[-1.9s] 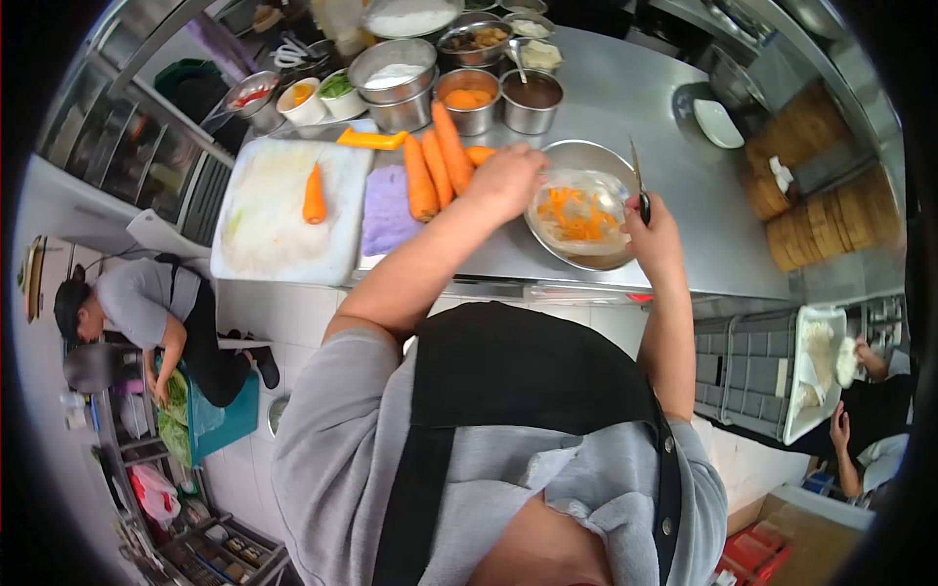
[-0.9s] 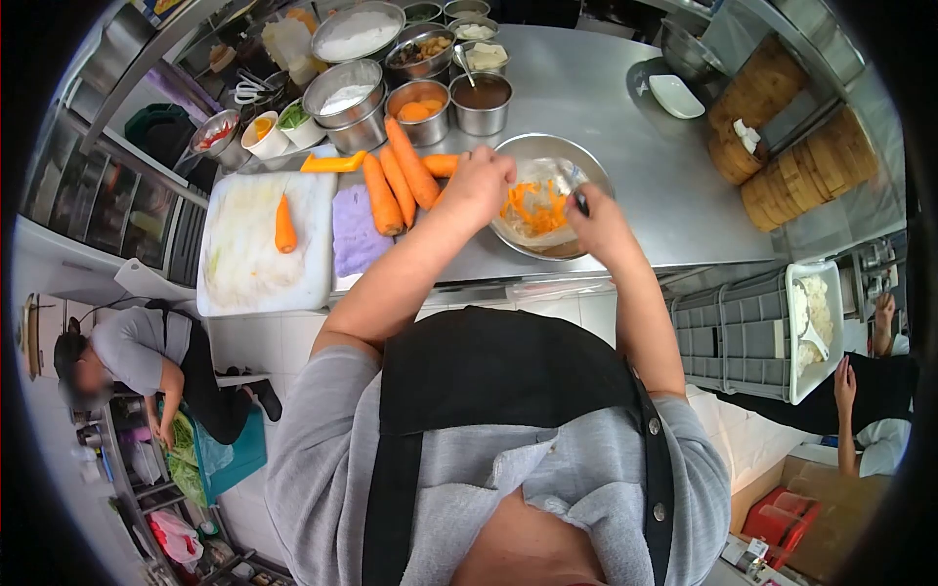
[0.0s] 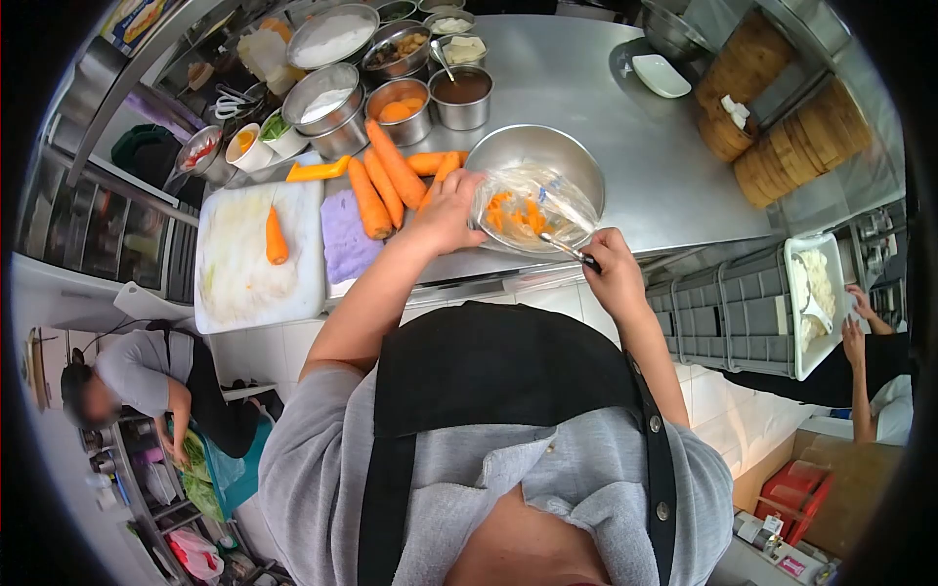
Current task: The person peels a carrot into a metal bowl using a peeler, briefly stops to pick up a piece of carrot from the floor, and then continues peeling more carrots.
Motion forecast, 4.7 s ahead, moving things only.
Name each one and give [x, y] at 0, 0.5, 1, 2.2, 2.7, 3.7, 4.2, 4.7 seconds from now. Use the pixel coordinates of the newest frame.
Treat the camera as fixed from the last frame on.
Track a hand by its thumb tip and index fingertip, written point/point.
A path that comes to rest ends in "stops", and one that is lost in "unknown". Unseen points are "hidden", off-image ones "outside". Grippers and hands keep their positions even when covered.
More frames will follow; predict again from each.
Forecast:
black-handled vegetable peeler: [576, 253] [610, 231] [572, 184] [603, 168] [549, 160] [525, 194] [539, 151] [536, 147]
large thick carrot: [443, 176] [443, 176] [443, 176] [443, 176] [442, 189] [496, 131] [510, 163] [486, 221]
left hand: [479, 239]/[479, 177] [475, 218]/[496, 167] [510, 183]/[508, 179] [527, 188]/[524, 173] [445, 231]/[421, 196] [464, 110]/[499, 122] [485, 138]/[514, 148] [466, 195]/[501, 216]
right hand: [587, 264]/[587, 253] [586, 229]/[602, 222] [573, 203]/[581, 193] [589, 185]/[600, 180] [541, 177]/[547, 174] [538, 215]/[549, 209] [551, 169]/[556, 174] [546, 158]/[546, 168]

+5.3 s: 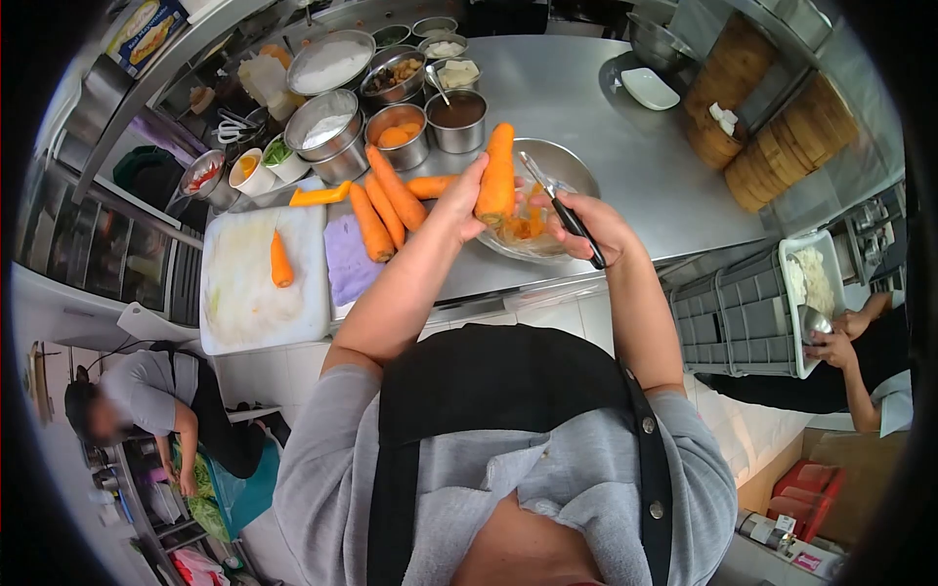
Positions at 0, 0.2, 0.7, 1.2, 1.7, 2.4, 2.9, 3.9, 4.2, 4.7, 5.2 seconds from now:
black-handled vegetable peeler: [558, 205] [557, 205] [502, 227] [505, 201] [529, 163] [493, 252] [503, 244] [510, 206] [523, 174] [532, 170] [519, 189]
large thick carrot: [497, 176] [487, 173] [477, 175] [487, 196] [488, 234] [467, 190] [478, 185] [494, 179] [504, 201] [484, 237] [489, 205]
left hand: [482, 153]/[512, 166] [472, 150]/[505, 165] [457, 157]/[484, 172] [469, 174]/[492, 190] [469, 217]/[494, 234] [445, 175]/[469, 182] [456, 167]/[480, 176] [476, 158]/[499, 170] [486, 172]/[511, 190] [464, 210]/[494, 229] [474, 180]/[499, 198]
right hand: [564, 190]/[543, 207] [565, 192]/[548, 212] [514, 242]/[524, 234] [517, 216]/[523, 214] [539, 174]/[540, 180] [508, 265]/[520, 259] [515, 260]/[529, 258] [526, 222]/[534, 223] [532, 189]/[539, 196] [539, 184]/[543, 193] [528, 206]/[535, 211]

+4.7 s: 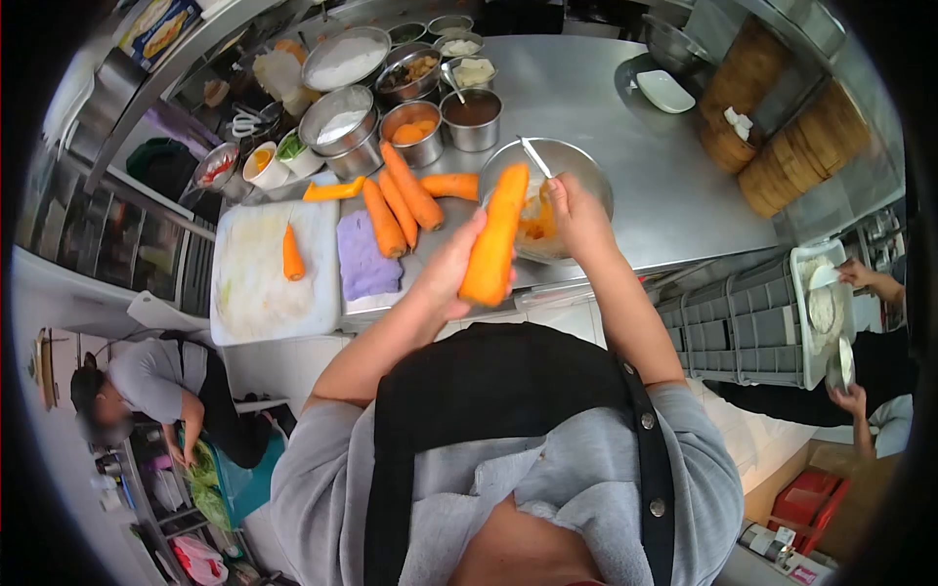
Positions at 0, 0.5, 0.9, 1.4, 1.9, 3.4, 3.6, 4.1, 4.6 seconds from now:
black-handled vegetable peeler: [545, 170] [532, 189] [551, 167] [518, 198] [514, 199] [538, 159] [546, 196] [517, 214] [542, 173]
large thick carrot: [495, 236] [502, 205] [495, 214] [487, 152] [494, 156] [500, 245] [484, 216] [491, 160] [519, 176]
left hand: [476, 208]/[506, 228] [487, 179]/[511, 197] [480, 191]/[508, 211] [465, 131]/[492, 141] [475, 140]/[497, 149] [484, 226]/[509, 239] [470, 194]/[499, 206] [471, 143]/[493, 153] [500, 161]/[514, 161]
right hand: [552, 184]/[556, 194] [540, 206]/[548, 211] [558, 181]/[566, 190] [533, 215]/[545, 217] [525, 217]/[538, 216] [547, 173]/[552, 179] [552, 179]/[538, 205] [528, 230]/[545, 228] [550, 192]/[561, 201]

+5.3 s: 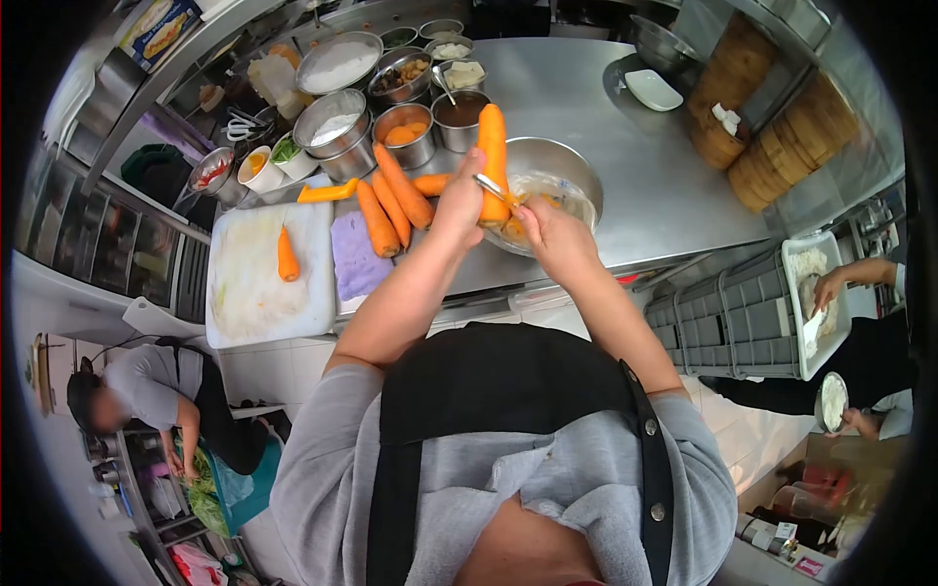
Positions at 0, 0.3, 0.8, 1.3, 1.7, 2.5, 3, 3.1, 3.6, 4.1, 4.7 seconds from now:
black-handled vegetable peeler: [507, 199] [533, 155] [504, 201] [499, 220] [506, 184] [515, 217] [515, 209] [517, 208] [526, 171] [507, 188] [534, 156]
large thick carrot: [492, 164] [512, 228] [461, 179] [481, 165] [484, 177] [493, 166] [494, 167] [499, 170] [501, 241] [480, 194] [476, 214]
left hand: [473, 147]/[490, 151] [498, 207]/[516, 216] [446, 162]/[471, 172] [459, 149]/[487, 163] [462, 161]/[488, 173] [473, 151]/[500, 166] [477, 148]/[502, 164] [481, 150]/[504, 162] [492, 215]/[510, 236] [467, 176]/[487, 184] [464, 200]/[481, 196]
right hand: [522, 208]/[534, 216] [542, 165]/[545, 173] [517, 207]/[522, 229] [508, 234]/[528, 234] [520, 202]/[529, 207] [528, 232]/[541, 235] [531, 223]/[543, 231] [530, 222]/[544, 228] [534, 182]/[542, 184] [517, 200]/[531, 199] [547, 181]/[555, 179]

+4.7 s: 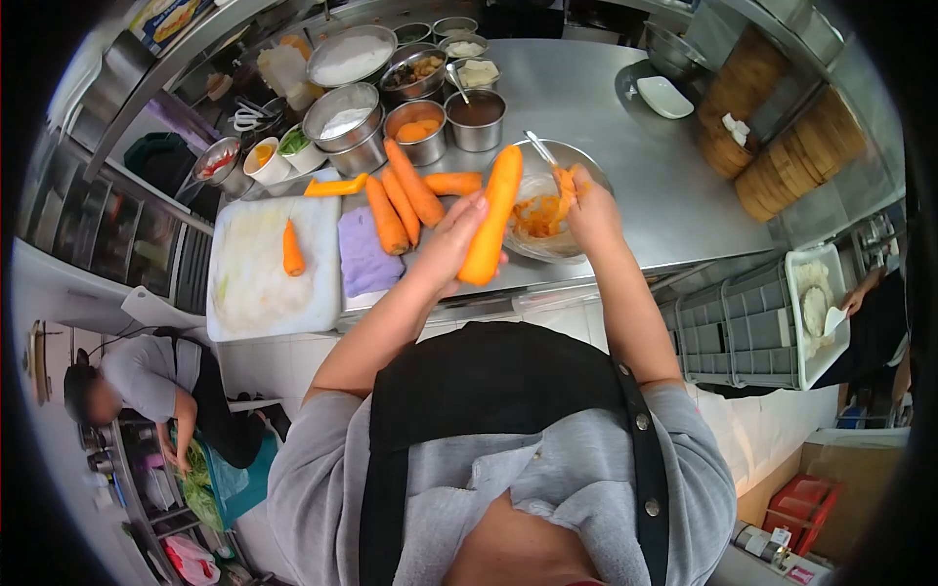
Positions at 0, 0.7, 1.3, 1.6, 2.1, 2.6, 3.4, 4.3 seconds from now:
black-handled vegetable peeler: [550, 160] [539, 193] [550, 167] [530, 192] [541, 167] [544, 159] [541, 185] [547, 190]
large thick carrot: [492, 215] [500, 157] [534, 171] [513, 149] [527, 191] [500, 224] [522, 181] [498, 157]
left hand: [482, 201]/[497, 198] [487, 144]/[505, 149] [512, 150]/[531, 163] [495, 134]/[515, 148] [514, 175]/[531, 192] [488, 212]/[505, 221] [500, 163]/[516, 178] [485, 142]/[504, 151]
right hand: [562, 185]/[569, 183] [549, 213]/[554, 209] [561, 186]/[566, 191] [547, 208]/[549, 203] [558, 186]/[560, 184] [557, 177]/[559, 177] [554, 200]/[559, 198] [555, 206]/[560, 201]

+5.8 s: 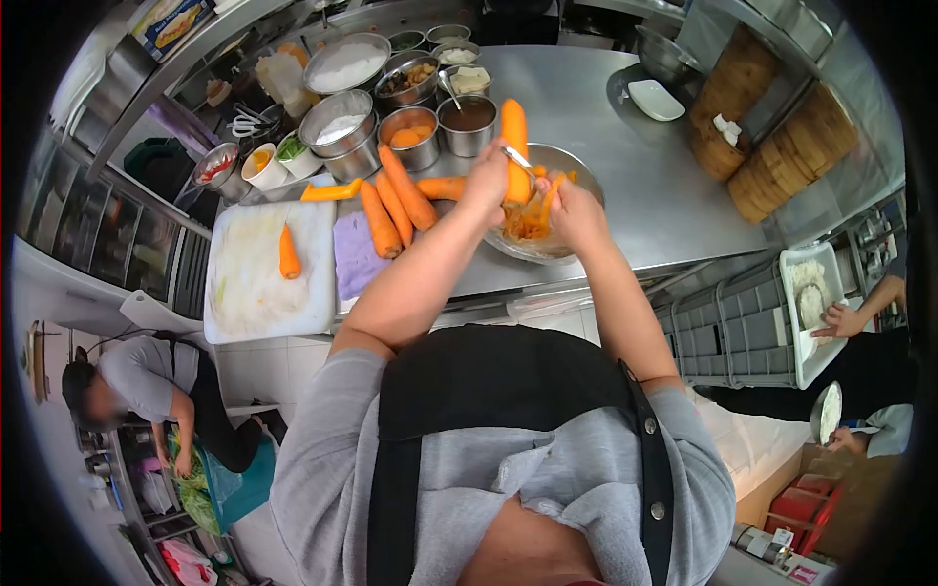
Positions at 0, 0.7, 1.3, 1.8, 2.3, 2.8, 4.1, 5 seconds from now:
black-handled vegetable peeler: [529, 167] [543, 147] [523, 187] [531, 163] [540, 153] [515, 182] [547, 155] [537, 153]
large thick carrot: [516, 152] [502, 210] [497, 144] [520, 174] [512, 226] [485, 144] [503, 194] [490, 195]
left hand: [501, 143]/[510, 142] [487, 199]/[507, 200] [481, 128]/[501, 136] [509, 156]/[523, 162] [502, 213]/[513, 211] [469, 127]/[486, 135] [503, 191]/[502, 177] [485, 185]/[498, 188]
right hand: [541, 181]/[546, 188] [553, 163]/[554, 168] [547, 207]/[556, 210] [548, 178]/[550, 180] [552, 165]/[554, 173] [527, 193]/[537, 195] [556, 173]/[567, 178] [549, 171]/[558, 175]

